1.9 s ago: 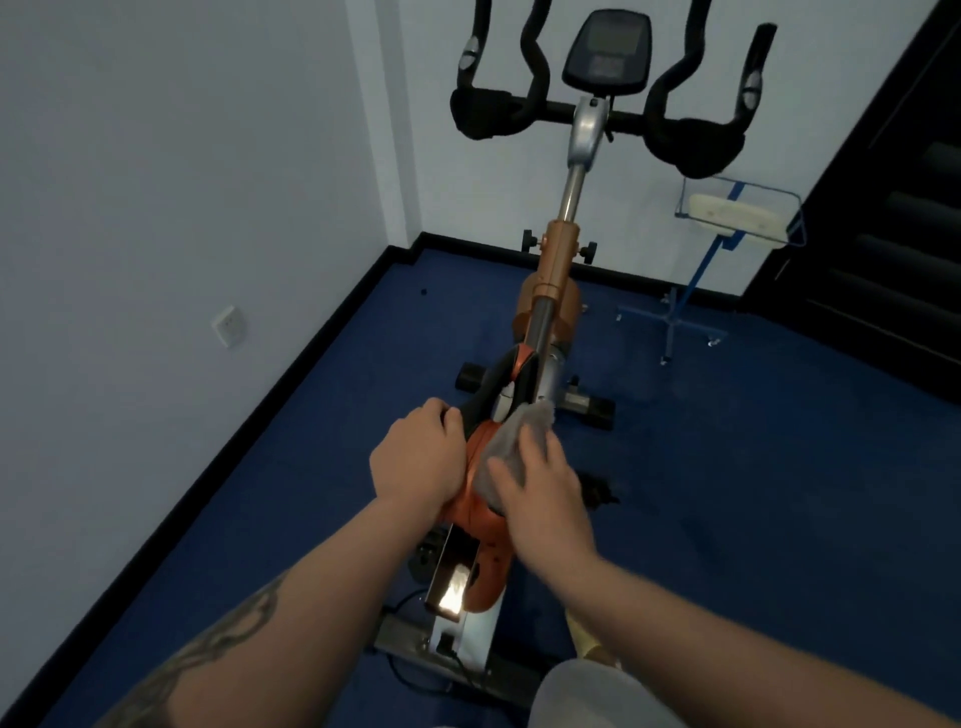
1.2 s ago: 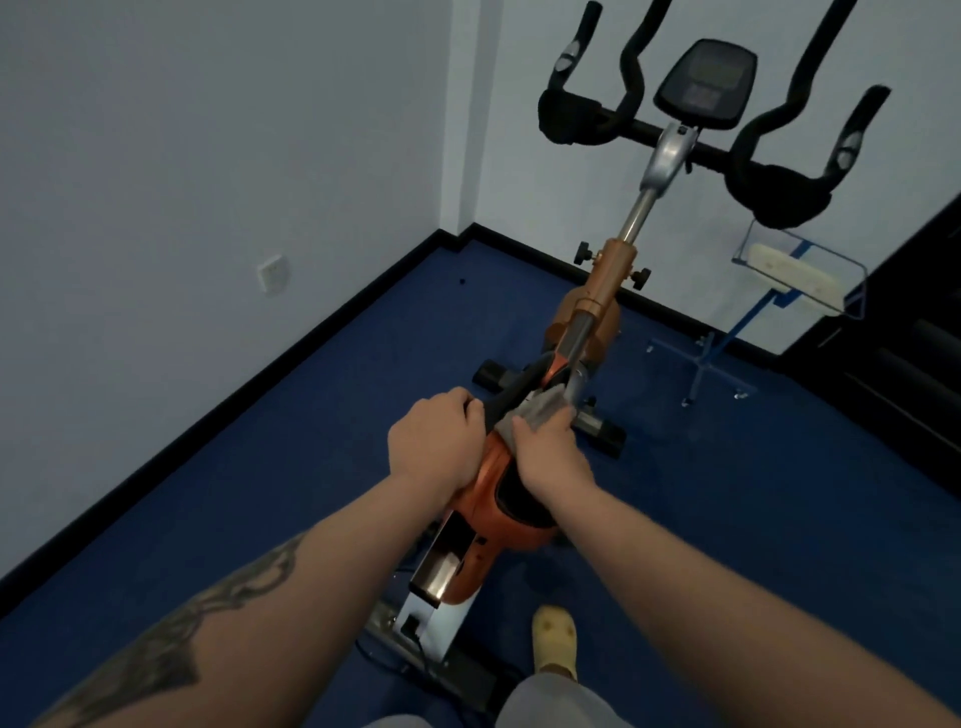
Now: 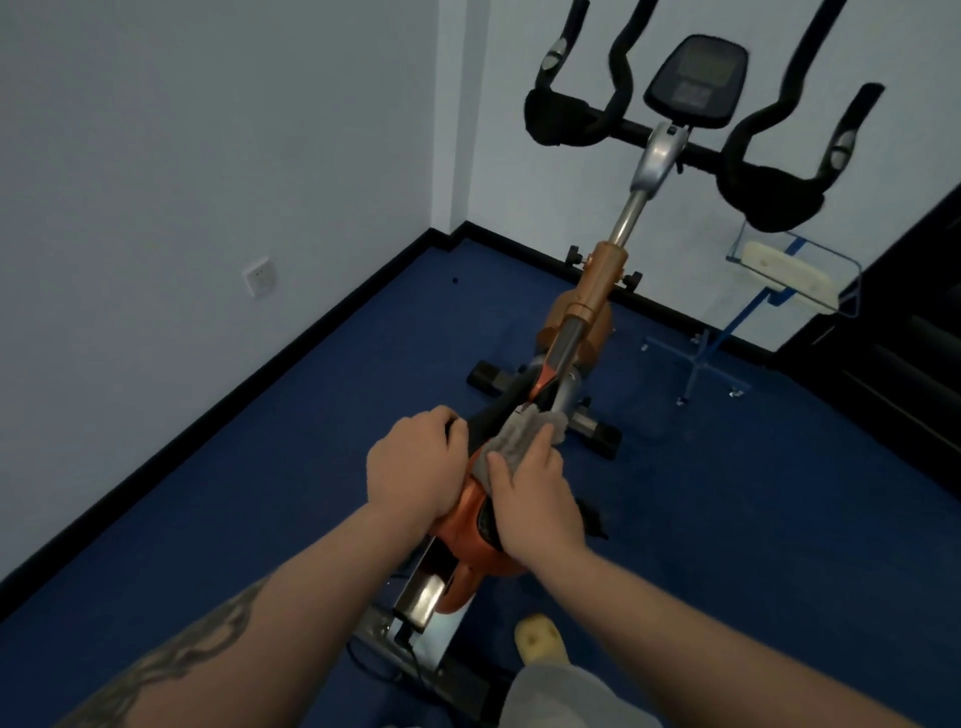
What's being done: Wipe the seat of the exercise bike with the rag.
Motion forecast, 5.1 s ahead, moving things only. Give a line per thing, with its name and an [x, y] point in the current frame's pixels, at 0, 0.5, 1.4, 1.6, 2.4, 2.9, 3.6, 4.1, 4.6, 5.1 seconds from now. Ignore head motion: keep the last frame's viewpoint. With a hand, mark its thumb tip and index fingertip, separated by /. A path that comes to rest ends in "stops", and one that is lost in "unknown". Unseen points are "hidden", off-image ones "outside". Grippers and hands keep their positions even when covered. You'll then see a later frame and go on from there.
gray rag: [517, 443] [512, 381] [437, 440] [451, 470] [408, 504] [471, 428] [530, 382] [500, 457] [500, 494] [510, 503]
left hand: [456, 412]/[458, 424] [444, 415]/[451, 414] [427, 470]/[374, 463] [493, 508]/[407, 515] [531, 505]/[416, 509] [550, 516]/[398, 454] [466, 414]/[464, 419] [442, 413]/[458, 414] stops
right hand: [493, 447]/[549, 414] [505, 383]/[493, 376] [434, 425]/[424, 420] [470, 472]/[412, 452] [427, 533]/[380, 517] [488, 431]/[460, 418] [513, 399]/[532, 364] [464, 496]/[483, 451] [464, 536]/[497, 479] [465, 529]/[510, 483]

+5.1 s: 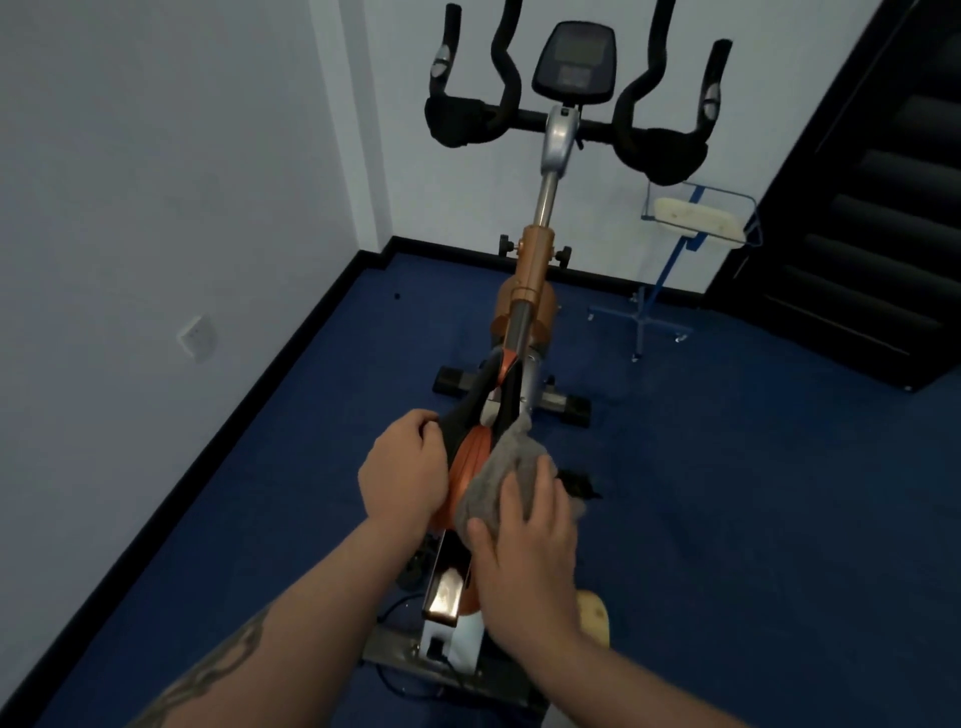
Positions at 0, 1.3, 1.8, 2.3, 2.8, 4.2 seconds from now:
gray rag: [508, 480] [510, 451] [493, 451] [489, 369] [472, 389] [396, 501]
left hand: [423, 419]/[434, 412] [422, 422]/[434, 415] [422, 421]/[435, 415] [417, 423]/[431, 415] [372, 452]/[389, 452] [517, 473]/[416, 516]
right hand: [473, 515]/[502, 463] [516, 425]/[520, 425] [478, 443]/[519, 408] [484, 353]/[507, 340] [462, 369]/[470, 382] [367, 506]/[364, 517]

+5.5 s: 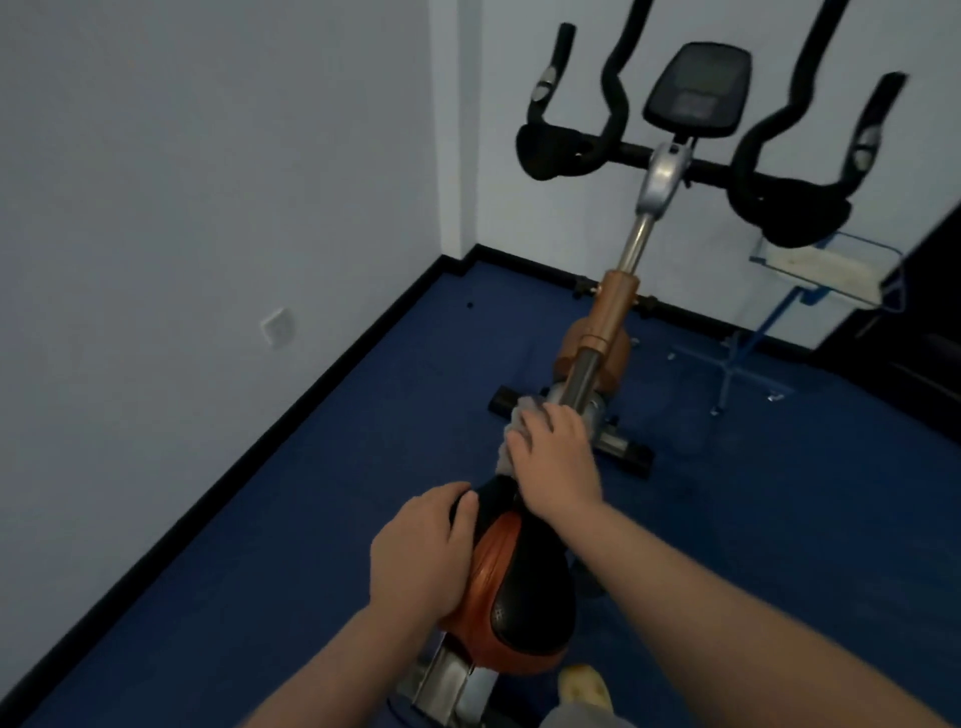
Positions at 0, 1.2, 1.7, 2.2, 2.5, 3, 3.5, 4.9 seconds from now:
gray rag: [524, 431] [524, 530] [524, 520] [523, 534] [535, 539] [551, 536] [526, 526] [509, 567]
left hand: [469, 490]/[474, 483] [454, 489]/[474, 512] [454, 493]/[478, 504] [455, 495]/[475, 505] [459, 494]/[477, 489] stops
right hand: [516, 425]/[527, 405] [498, 534]/[559, 483] [501, 525]/[555, 486] [501, 547]/[563, 507] [525, 532]/[558, 513] [548, 516]/[543, 534] [492, 545]/[540, 494] [485, 593]/[514, 519]

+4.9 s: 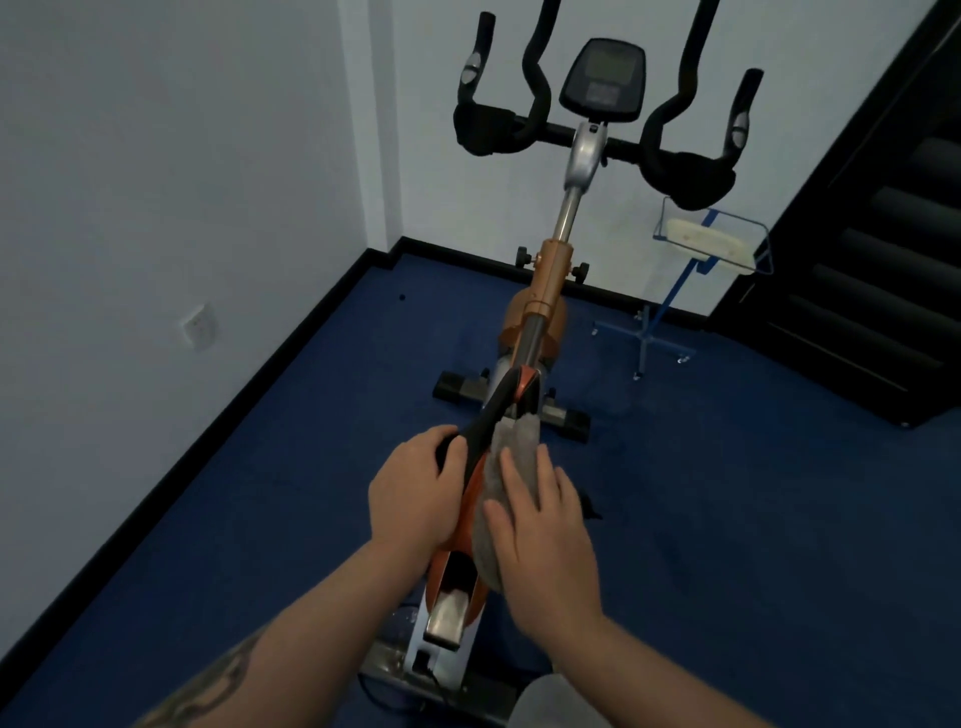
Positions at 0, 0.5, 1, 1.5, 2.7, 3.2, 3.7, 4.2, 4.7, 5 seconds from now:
gray rag: [508, 480] [527, 476] [517, 431] [489, 395] [412, 471] [427, 537] [415, 521] [431, 540] [464, 436] [447, 487]
left hand: [454, 434]/[461, 426] [454, 434]/[460, 426] [455, 430]/[459, 424] [417, 441]/[435, 441] [530, 493]/[417, 526] [536, 506]/[443, 524] [530, 510]/[492, 550] [535, 513]/[489, 547] [549, 507]/[418, 515] [479, 504]/[413, 489]
right hand: [493, 500]/[504, 445] [519, 464]/[533, 451] [509, 424]/[527, 427] [478, 403]/[472, 408] [396, 457]/[385, 467] [417, 562]/[401, 550] [400, 534]/[393, 534] [420, 558]/[403, 549] [458, 430]/[422, 424] [454, 494]/[401, 472]

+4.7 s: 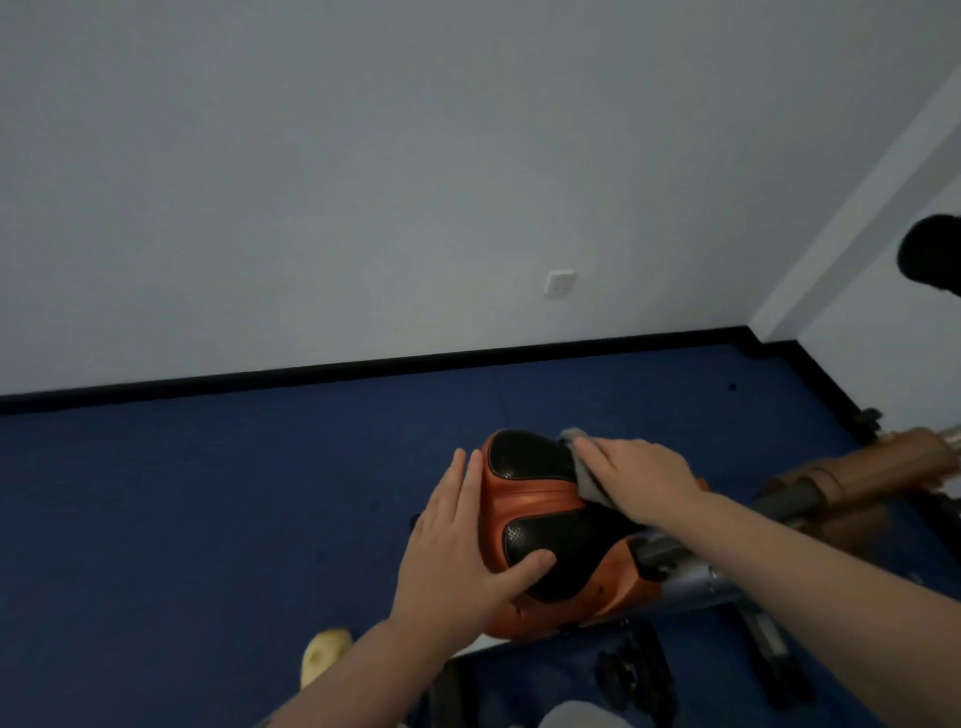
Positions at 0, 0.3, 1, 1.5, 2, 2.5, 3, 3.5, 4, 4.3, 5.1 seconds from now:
gray rag: [586, 467] [517, 460] [595, 500] [567, 495] [562, 499] [576, 502] [591, 500] [553, 545] [562, 496] [586, 493] [611, 480]
left hand: [550, 553]/[475, 440] [509, 480]/[496, 431] [561, 434]/[577, 449] [559, 429]/[578, 444] [558, 430]/[572, 449] [556, 427]/[558, 453] [555, 429]/[557, 454] [554, 429]/[561, 451] [555, 427]/[566, 447] [554, 427]/[566, 447] [542, 421]/[562, 439]
right hand: [584, 455]/[568, 426] [512, 466]/[507, 420] [548, 497]/[603, 486] [514, 499]/[585, 500] [509, 500]/[572, 486] [554, 487]/[599, 487] [579, 498]/[619, 491] [562, 539]/[610, 551] [516, 489]/[573, 477] [555, 482]/[616, 481] [591, 478]/[623, 459]

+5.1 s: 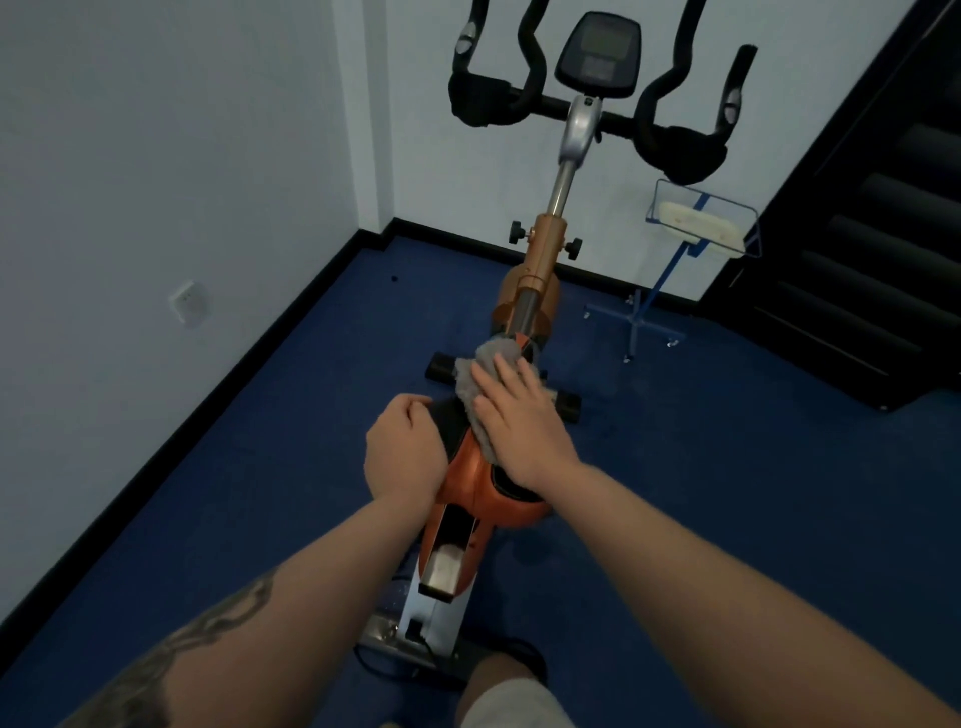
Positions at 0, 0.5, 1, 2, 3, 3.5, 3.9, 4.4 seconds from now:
gray rag: [491, 386] [495, 383] [496, 387] [491, 409] [505, 348] [501, 345] [499, 347] [518, 361]
right hand: [485, 398]/[478, 367] [493, 393]/[490, 361] [484, 407]/[487, 370] [462, 419]/[464, 379] [482, 356]/[495, 335] [491, 350]/[494, 334] [489, 359]/[494, 342] [504, 355]/[545, 353]

